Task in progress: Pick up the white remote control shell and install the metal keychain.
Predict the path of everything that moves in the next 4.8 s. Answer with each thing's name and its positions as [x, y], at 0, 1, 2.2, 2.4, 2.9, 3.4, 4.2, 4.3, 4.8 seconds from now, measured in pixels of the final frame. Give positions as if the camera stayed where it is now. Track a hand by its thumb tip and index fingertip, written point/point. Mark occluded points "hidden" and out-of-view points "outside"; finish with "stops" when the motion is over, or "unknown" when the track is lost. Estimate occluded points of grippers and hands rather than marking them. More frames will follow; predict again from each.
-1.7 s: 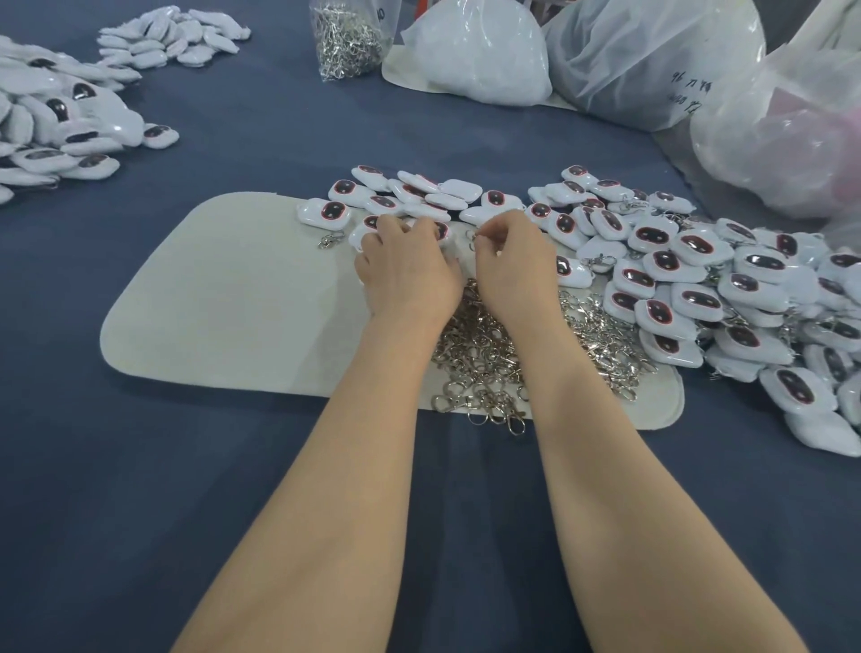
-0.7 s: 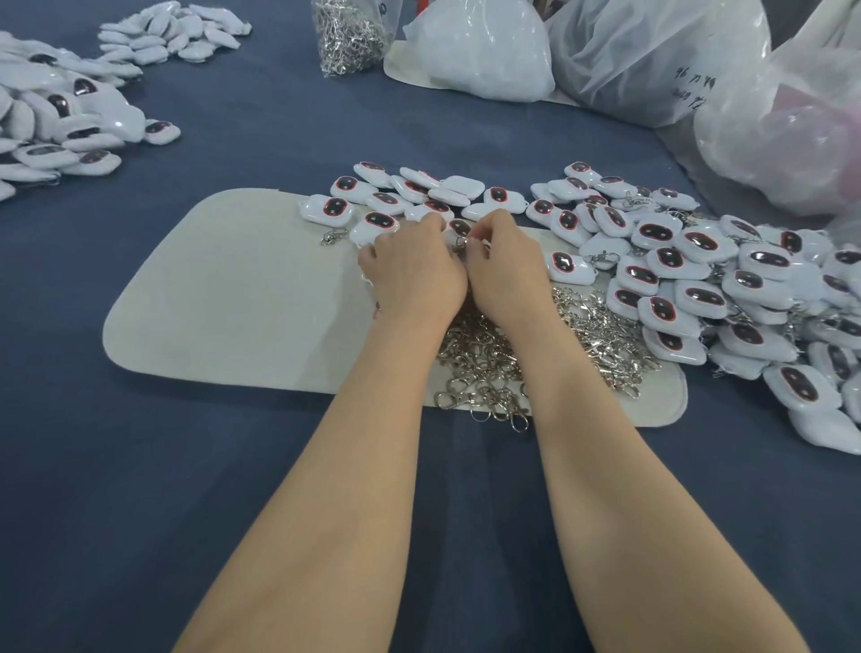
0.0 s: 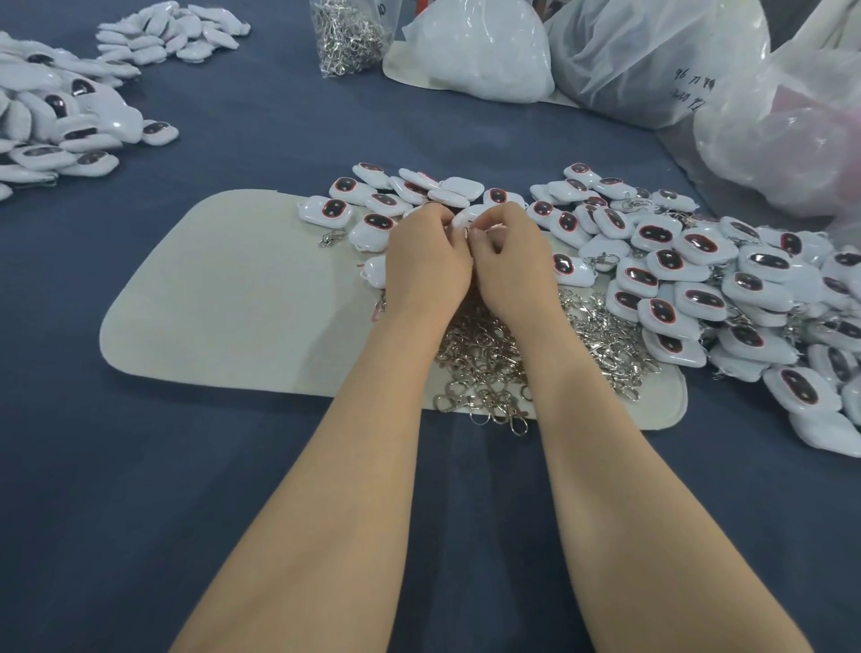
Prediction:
white remote shell with dark red button panel: [455, 229] [440, 210] [439, 214] [448, 218] stops
metal keychain clasp: [467, 233] [490, 213] [479, 216] [474, 210] [476, 210] [477, 209] [474, 210] [473, 211] [479, 217]
left hand: [453, 217]/[456, 223] [464, 208]/[457, 197] [450, 201]/[456, 209] [454, 203]/[463, 208] [457, 203]/[469, 204] [457, 202]/[466, 208] [452, 205]/[466, 210] [450, 205]/[463, 210] [454, 212]/[468, 216]
right hand: [476, 230]/[472, 230] [496, 206]/[503, 199] [491, 215]/[483, 205] [478, 214]/[475, 204] [481, 214]/[484, 210] [480, 214]/[484, 206] [475, 218]/[481, 209] [474, 218]/[480, 211] [479, 220]/[483, 217]

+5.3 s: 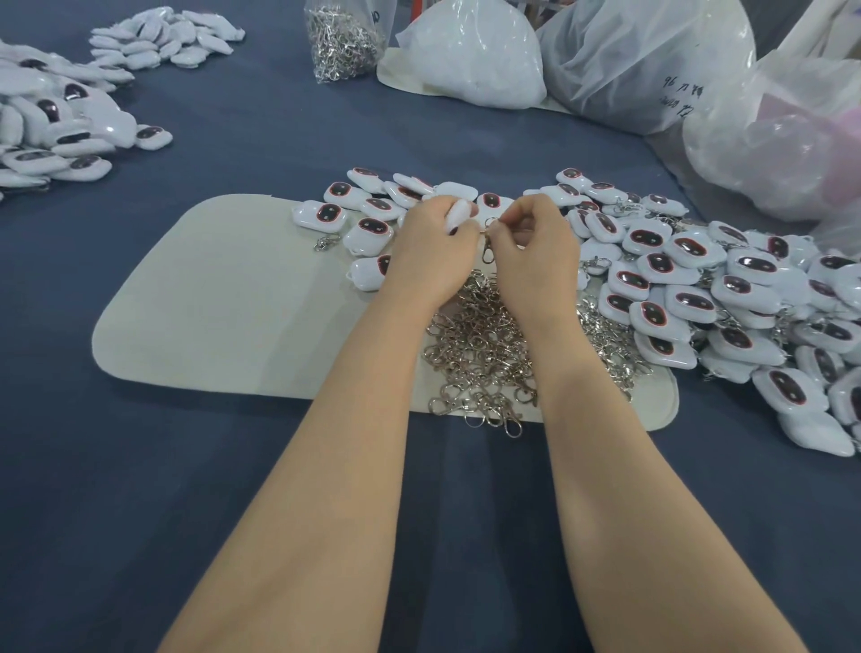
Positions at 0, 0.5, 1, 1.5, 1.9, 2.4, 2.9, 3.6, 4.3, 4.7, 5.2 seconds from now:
metal keychain clasp: [488, 245] [486, 247] [478, 240] [476, 220] [474, 202] [481, 204] [481, 203] [480, 201] [476, 225] [477, 205] [476, 228]
left hand: [466, 223]/[485, 213] [467, 221]/[463, 212] [461, 232]/[455, 216] [456, 227]/[454, 210] [450, 218]/[453, 216] [456, 207]/[457, 213] [457, 195]/[455, 183] [452, 213]/[456, 206] [457, 206]/[457, 189] [451, 215]/[455, 213] [452, 203]/[456, 188]
right hand: [499, 223]/[500, 219] [497, 223]/[497, 217] [491, 228]/[484, 223] [485, 244]/[474, 239] [477, 215]/[472, 202] [493, 206]/[486, 202] [476, 228]/[470, 203] [493, 202]/[481, 195] [489, 222]/[475, 222] [486, 205]/[479, 202] [495, 213]/[486, 222]

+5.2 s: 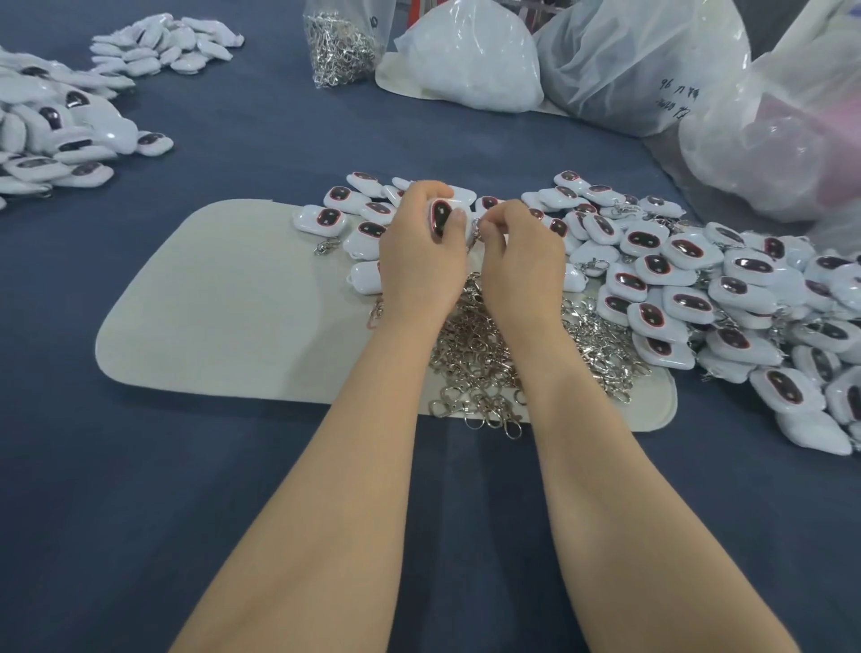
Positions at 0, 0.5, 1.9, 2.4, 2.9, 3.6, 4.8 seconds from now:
white remote shell with dark red button panel: [448, 218] [440, 222] [452, 203] [684, 245] [665, 224] stops
white remote shell with dark red button panel: [365, 240] [365, 240] [365, 240] [376, 238] [387, 236] [437, 239] [461, 221]
metal keychain clasp: hidden hidden hidden hidden [437, 278] [468, 241] [487, 253]
left hand: [452, 208]/[455, 193] [441, 221]/[441, 210] [449, 192]/[456, 168] [394, 236]/[374, 215] [398, 254]/[368, 230] [428, 245]/[417, 210] [456, 225]/[448, 216]
right hand: [494, 217]/[485, 226] [479, 228]/[470, 220] [480, 209]/[468, 196] [583, 203]/[574, 200] [442, 277]/[457, 273] [495, 220]/[492, 222] [486, 216]/[467, 232]

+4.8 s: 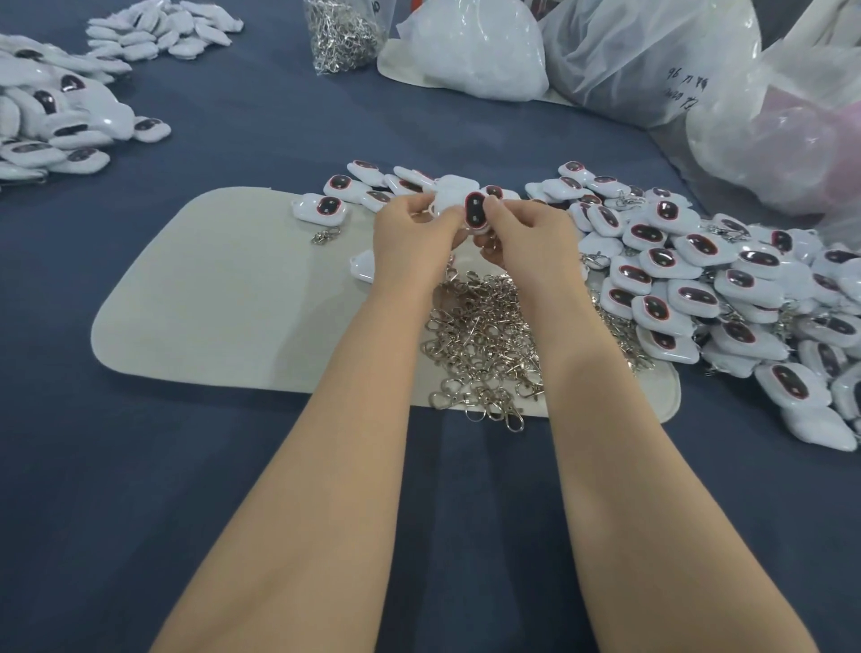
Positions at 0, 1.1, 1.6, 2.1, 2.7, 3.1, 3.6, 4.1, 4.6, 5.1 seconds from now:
white remote shell with dark red button panel: [464, 210] [432, 212] [450, 221] [440, 216] [446, 213] [447, 212] [446, 211] [443, 219] [443, 215] [462, 215]
metal keychain clasp: [490, 244] [493, 219] [486, 207] [469, 202] [476, 203] [473, 200] [475, 202] [472, 212] [492, 231] [494, 237]
left hand: [458, 215]/[451, 205] [445, 197]/[447, 172] [473, 205]/[481, 212] [456, 199]/[463, 206] [464, 204]/[470, 206] [461, 201]/[468, 205] [459, 205]/[466, 206] [457, 209]/[468, 210] [458, 209]/[441, 192] [472, 214]/[462, 186]
right hand: [489, 205]/[469, 221] [498, 212]/[492, 194] [495, 201]/[493, 184] [476, 207]/[471, 198] [481, 212]/[481, 203] [478, 204]/[479, 194] [479, 208]/[481, 202] [477, 208]/[479, 206] [505, 208]/[506, 216] [508, 211]/[509, 213]

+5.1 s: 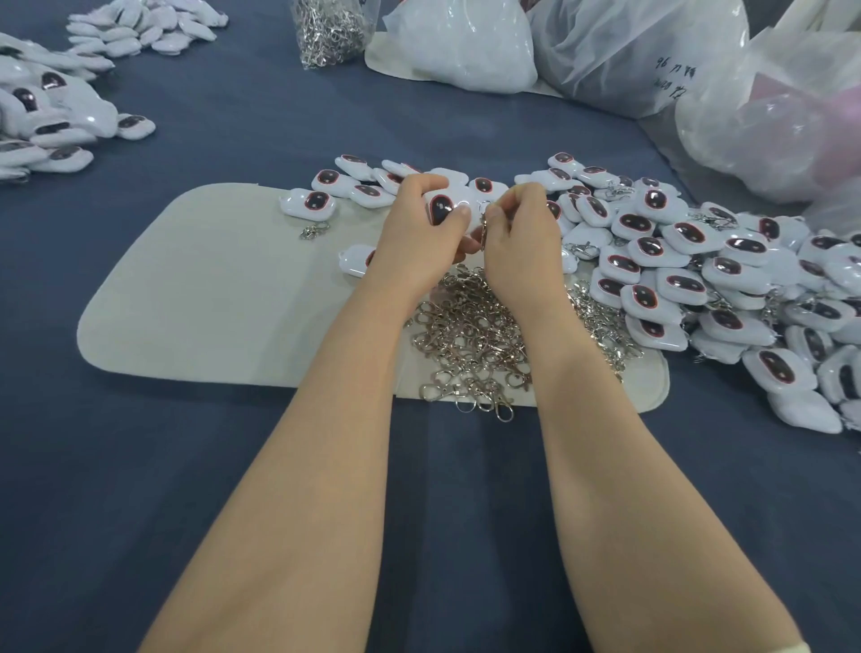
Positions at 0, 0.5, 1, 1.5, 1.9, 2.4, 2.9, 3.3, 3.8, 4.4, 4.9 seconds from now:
white remote shell with dark red button panel: [449, 207] [440, 208] [435, 204] [437, 209] [421, 207] [422, 202] [438, 207] [431, 201] [427, 188] [435, 201] [424, 190]
metal keychain clasp: [483, 229] [472, 232] [464, 224] [467, 224] [459, 214] [459, 202] [471, 195] [467, 209] [461, 202] [464, 197] [456, 215]
left hand: [460, 206]/[450, 179] [447, 207]/[442, 190] [437, 207]/[434, 185] [441, 206]/[447, 202] [432, 202]/[439, 210] [424, 192]/[424, 195] [442, 195]/[445, 204] [434, 184]/[437, 190] [428, 173]/[429, 167] [428, 188]/[434, 195] [437, 180]/[440, 162]
right hand: [497, 202]/[497, 205] [484, 208]/[483, 212] [468, 215]/[464, 204] [481, 201]/[472, 189] [476, 209]/[457, 204] [458, 208]/[458, 197] [478, 193]/[475, 190] [479, 202]/[472, 204] [465, 208]/[460, 197] [476, 195]/[469, 187] [468, 215]/[456, 209]

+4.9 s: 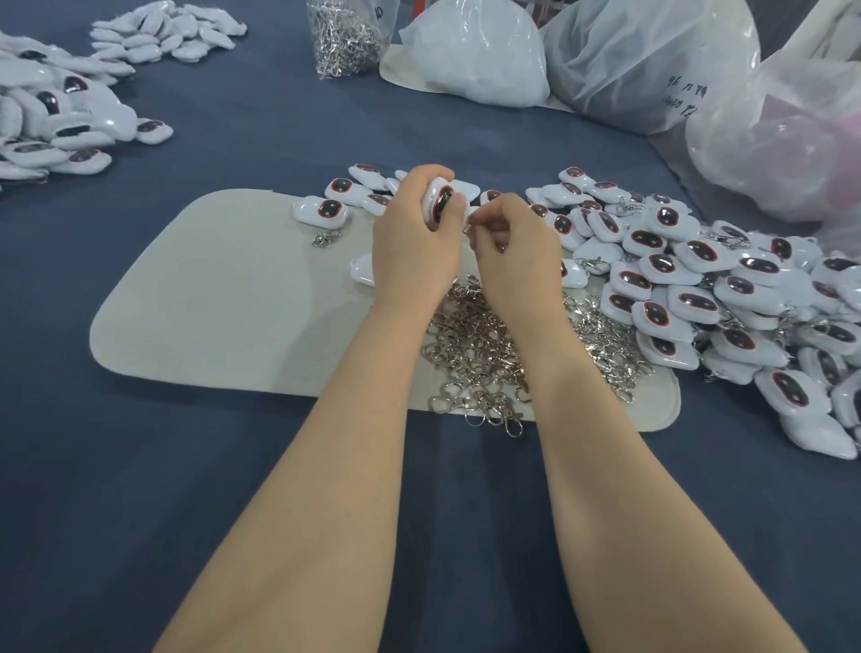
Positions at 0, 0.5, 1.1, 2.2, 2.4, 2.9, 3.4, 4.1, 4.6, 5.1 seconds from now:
white remote shell with dark red button panel: [439, 202] [448, 208] [449, 200] [448, 198] [450, 197] [532, 168] [818, 292] stops
white remote shell with dark red button panel: [363, 269] [363, 269] [363, 269] [363, 269] [363, 269] [363, 269] [378, 246] [398, 212] [418, 215] [411, 205]
metal keychain clasp: [468, 226] [475, 206] [486, 211] [479, 218] [475, 235] hidden hidden hidden hidden hidden
metal keychain clasp: hidden hidden hidden hidden hidden hidden hidden [444, 274] [453, 254] [453, 258]
left hand: [451, 192]/[454, 174] [437, 199]/[443, 204] [448, 189]/[435, 190] [439, 185]/[452, 194] [448, 184]/[452, 172] [430, 185]/[428, 168] [424, 252]/[399, 220] [360, 182]/[399, 192] [415, 195]/[427, 192] [404, 202]/[409, 192]
right hand: [480, 226]/[469, 221] [478, 212]/[474, 206] [498, 208]/[489, 203] [495, 210]/[483, 213] [489, 205]/[476, 204] [520, 183]/[512, 205] [491, 234]/[486, 212] [428, 279]/[430, 265] [455, 235]/[459, 234] [460, 240]/[451, 241]

